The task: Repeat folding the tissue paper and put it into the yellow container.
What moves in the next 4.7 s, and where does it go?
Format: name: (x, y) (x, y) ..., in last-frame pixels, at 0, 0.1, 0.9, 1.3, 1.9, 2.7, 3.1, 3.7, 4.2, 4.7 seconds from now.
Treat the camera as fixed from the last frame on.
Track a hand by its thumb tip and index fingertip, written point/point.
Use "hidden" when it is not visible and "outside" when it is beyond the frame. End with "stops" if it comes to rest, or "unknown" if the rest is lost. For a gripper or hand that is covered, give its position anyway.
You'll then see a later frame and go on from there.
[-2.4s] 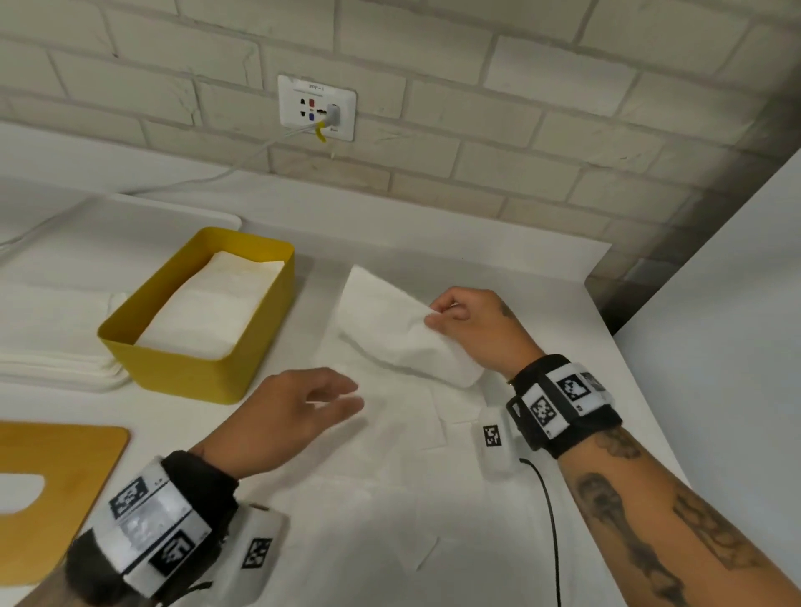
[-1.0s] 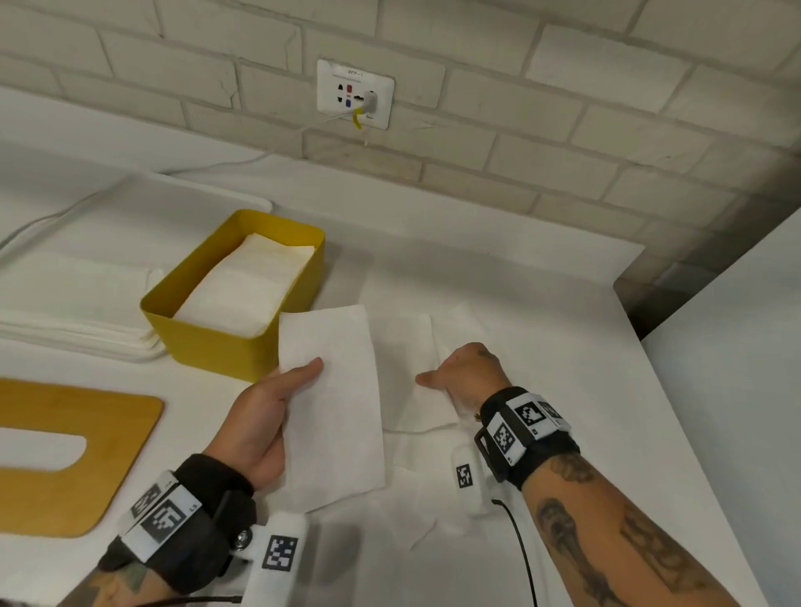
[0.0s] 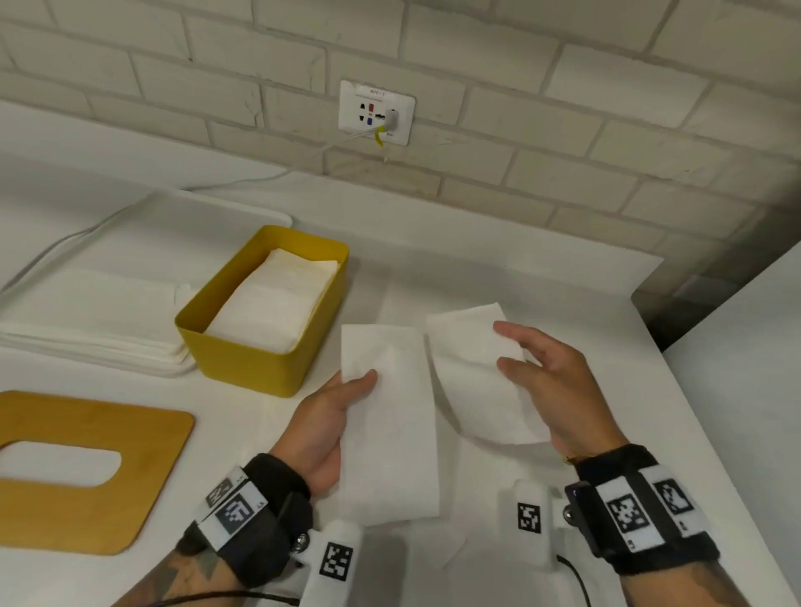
stack of folded white tissues: (389, 423) (397, 416) (429, 402) (401, 385) (369, 394) (382, 394) (420, 390) (416, 392) (413, 385) (383, 373)
white tissue sheet: (483, 373) (487, 345) (434, 398) hidden hidden hidden hidden hidden hidden hidden
white tissue sheet: hidden hidden hidden hidden (462, 382) (491, 364) (471, 293) (418, 389) hidden hidden
left hand: (377, 375)/(392, 365) (386, 369)/(400, 360) (386, 332)/(436, 345) (383, 334)/(408, 335) (346, 342)/(362, 335) (360, 343)/(380, 342) (393, 332)/(426, 343) (365, 328)/(419, 342) (386, 336)/(414, 347) (353, 320)/(377, 319)
right hand: (500, 360)/(494, 320) (515, 341)/(512, 293) (458, 400)/(458, 353) (467, 458)/(455, 427) (446, 386)/(442, 349) (495, 338)/(484, 313) (496, 291)/(491, 256) (448, 386)/(438, 351) (435, 401)/(440, 372) (503, 365)/(512, 355)

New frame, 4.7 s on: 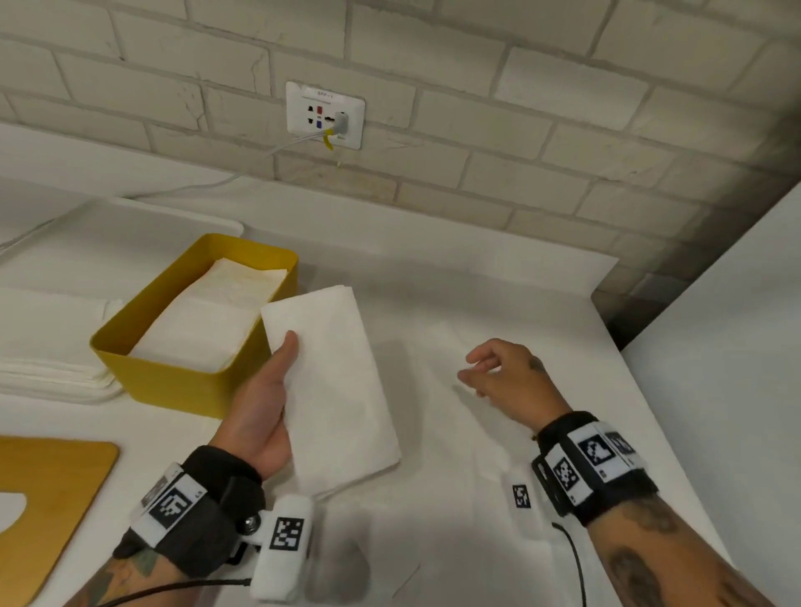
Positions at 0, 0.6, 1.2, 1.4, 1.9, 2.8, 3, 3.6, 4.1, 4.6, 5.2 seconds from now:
stack of folded white tissues: (332, 388) (325, 402) (334, 394) (334, 404) (355, 415) (378, 423) (397, 426) (410, 431) (376, 404) (358, 410) (354, 416)
white tissue sheet: (457, 394) (451, 385) (568, 289) (543, 408) (581, 467) (524, 431) (492, 356) (411, 428) hidden hidden hidden
white tissue sheet: hidden hidden hidden hidden hidden hidden hidden hidden (543, 521) (524, 445) (591, 440)
left hand: (296, 333)/(325, 330) (293, 347)/(330, 347) (304, 340)/(333, 340) (302, 346)/(336, 347) (332, 360)/(359, 365) (356, 366)/(394, 377) (371, 365)/(405, 377) (369, 360)/(412, 376) (349, 350)/(380, 357) (327, 355)/(359, 352) (324, 360)/(351, 359)
right hand: (460, 372)/(469, 362) (468, 349)/(474, 353) (604, 255)/(612, 236) (590, 384)/(590, 378) (590, 430)/(593, 420) (531, 409)/(542, 406) (528, 347)/(514, 321) (434, 386)/(428, 385) (516, 461)/(517, 451) (529, 424)/(534, 416) (631, 465)/(641, 460)

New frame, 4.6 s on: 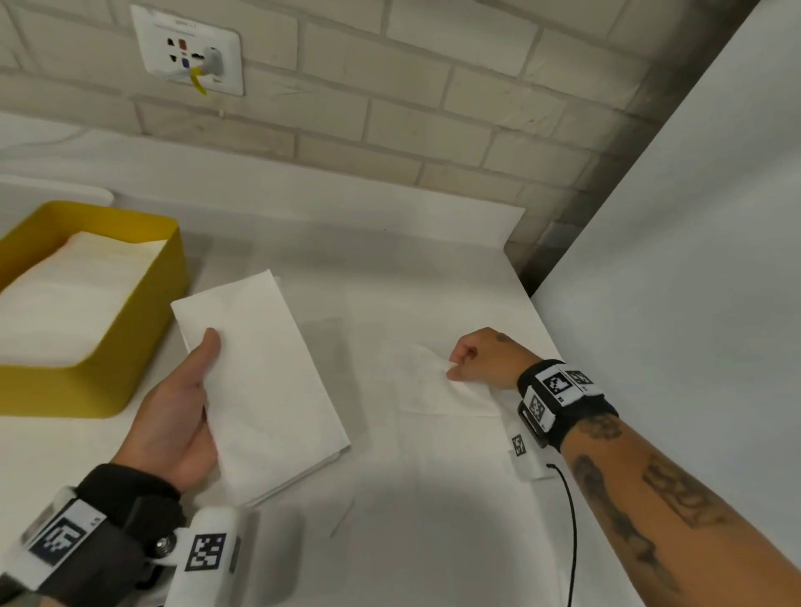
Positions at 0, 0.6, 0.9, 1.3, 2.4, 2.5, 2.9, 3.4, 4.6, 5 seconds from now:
stack of folded white tissues: (263, 386) (262, 392) (275, 390) (264, 391) (332, 407) (330, 397) (338, 399) (302, 382) (349, 389) (344, 383)
white tissue sheet: (444, 394) (503, 380) (502, 405) (464, 413) (343, 370) (335, 386) hidden hidden hidden hidden
white tissue sheet: hidden hidden hidden hidden hidden hidden hidden (470, 486) (403, 329) (342, 378)
left hand: (218, 331)/(258, 324) (216, 337)/(253, 333) (233, 333)/(271, 334) (223, 341)/(258, 337) (263, 324)/(333, 334) (254, 320)/(340, 336) (300, 340)/(338, 350) (264, 330)/(296, 330) (318, 312)/(353, 316) (271, 302)/(349, 314)
right hand: (448, 374)/(452, 366) (537, 397)/(545, 391) (507, 380)/(521, 377) (456, 373)/(460, 390) (372, 324)/(357, 327) (353, 345)/(341, 354) (358, 356)/(348, 366) (443, 437)/(440, 412) (424, 275)/(418, 253) (363, 320)/(372, 316)

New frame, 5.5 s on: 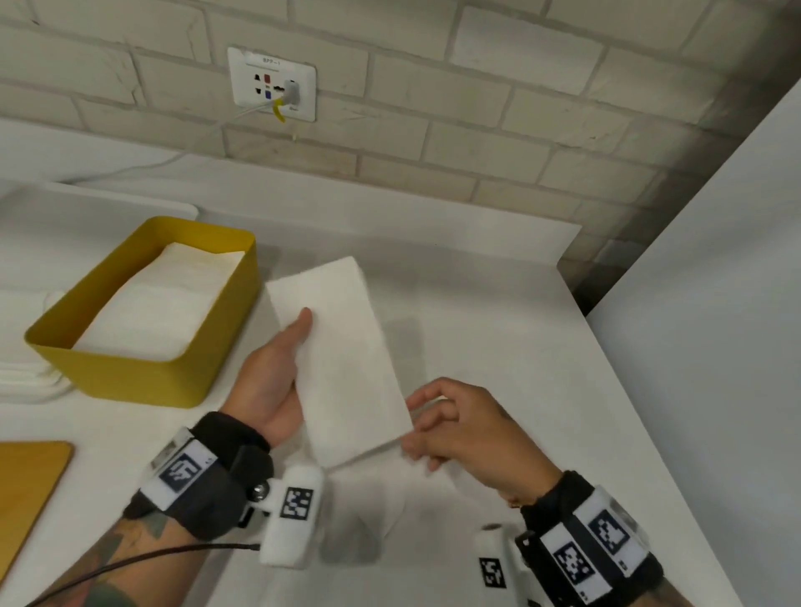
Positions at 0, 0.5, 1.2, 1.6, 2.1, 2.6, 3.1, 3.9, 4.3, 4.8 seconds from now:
stack of folded white tissues: (343, 363) (292, 360) (285, 361) (321, 360) (348, 364) (346, 361) (288, 360) (274, 381) (283, 376) (295, 385)
white tissue sheet: hidden (430, 401) (405, 414) (421, 314) (349, 364) hidden hidden hidden hidden hidden
white tissue sheet: hidden hidden hidden hidden hidden hidden (425, 444) (386, 405) (455, 379) (472, 410)
left hand: (315, 311)/(344, 318) (258, 311)/(282, 306) (246, 314)/(267, 305) (290, 313)/(318, 314) (270, 299)/(344, 307) (303, 306)/(344, 316) (243, 307)/(267, 299) (226, 332)/(251, 324) (243, 328)/(268, 321) (257, 333)/(279, 325)
right hand: (407, 444)/(410, 409) (417, 366)/(418, 357) (386, 389)/(393, 381) (431, 286)/(422, 275) (369, 325)/(358, 331) (366, 323)/(357, 327) (413, 392)/(412, 381) (344, 374)/(344, 366) (455, 370)/(457, 348) (463, 386)/(463, 370)

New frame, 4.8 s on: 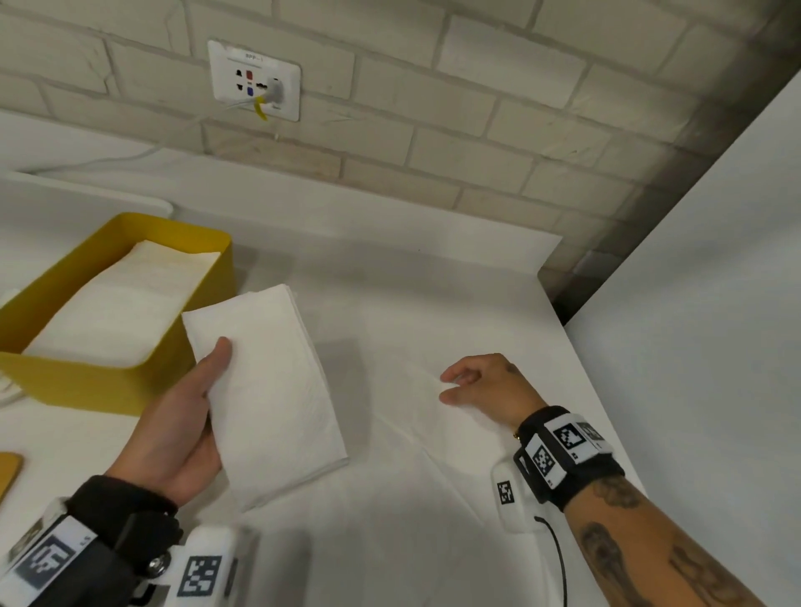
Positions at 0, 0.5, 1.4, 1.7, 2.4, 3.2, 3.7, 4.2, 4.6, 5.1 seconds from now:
stack of folded white tissues: (268, 394) (267, 395) (319, 379) (335, 383) (270, 350) (263, 367) (265, 366) (273, 361) (371, 329) (420, 423)
white tissue sheet: (451, 419) (431, 410) (376, 334) (336, 381) hidden hidden hidden hidden hidden hidden
white tissue sheet: hidden hidden hidden hidden (412, 480) (451, 423) (490, 409) (501, 439) (518, 405) (460, 419)
left hand: (229, 339)/(253, 331) (227, 343)/(255, 333) (278, 311)/(325, 325) (255, 310)/(329, 325) (238, 301)/(259, 294) (228, 322)/(246, 311) (234, 320)/(255, 311) (240, 314)/(260, 306) (360, 288)/(384, 303) (435, 395)/(446, 381)
right hand: (442, 395)/(443, 379) (445, 379)/(443, 378) (400, 301)/(393, 293) (363, 345)/(362, 340) (416, 428)/(417, 413) (471, 376)/(473, 356) (527, 340)/(526, 325) (553, 429)/(533, 400) (542, 389)/(526, 379) (453, 319)/(449, 289)

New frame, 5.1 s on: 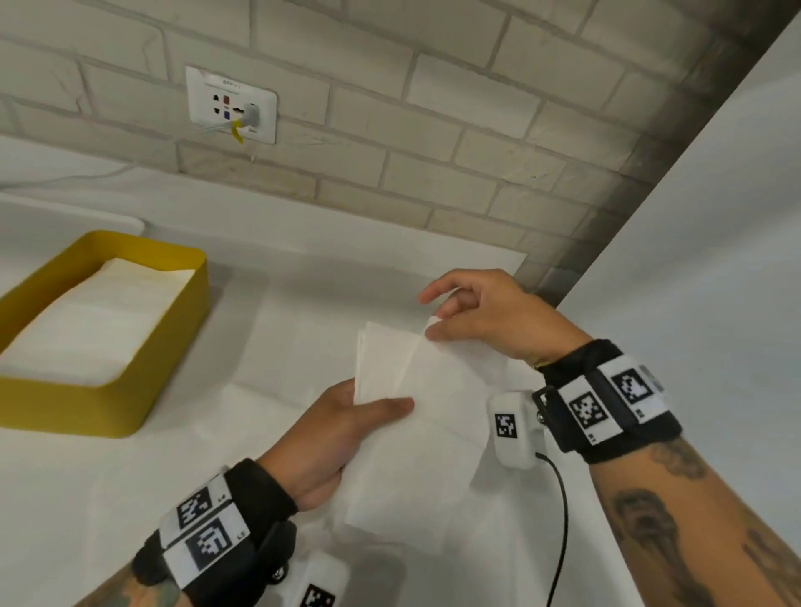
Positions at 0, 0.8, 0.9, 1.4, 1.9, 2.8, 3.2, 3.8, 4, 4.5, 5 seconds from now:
stack of folded white tissues: (394, 432) (362, 382) (368, 383) (379, 413) (253, 392) (281, 486) (362, 485) (373, 483) (296, 486) (136, 523) (221, 480)
white tissue sheet: (432, 426) (469, 361) (468, 377) (385, 410) hidden hidden hidden hidden hidden hidden hidden
white tissue sheet: hidden hidden hidden hidden (419, 493) (432, 436) (472, 421) (382, 483) hidden hidden hidden
loose white tissue sheets: (244, 432) (244, 432) (244, 432) (244, 432) (244, 432) (244, 432) (244, 432) (244, 432) (244, 432) (289, 455) (410, 450)
left hand: (408, 403)/(418, 390) (332, 327)/(366, 335) (329, 322)/(371, 334) (332, 335)/(389, 346) (212, 336)/(245, 331) (226, 438)/(258, 430) (319, 416)/(348, 413) (322, 421)/(347, 412) (240, 440)/(264, 425) (29, 493)/(62, 459) (156, 438)/(180, 417)
right hand: (424, 332)/(420, 303) (509, 352)/(490, 329) (512, 379)/(485, 337) (404, 347)/(400, 336) (389, 468)/(390, 455) (433, 413)/(431, 408) (495, 413)/(458, 362) (365, 438)/(366, 390) (344, 416)/(339, 389) (329, 482)/(283, 482) (441, 429)/(423, 428)

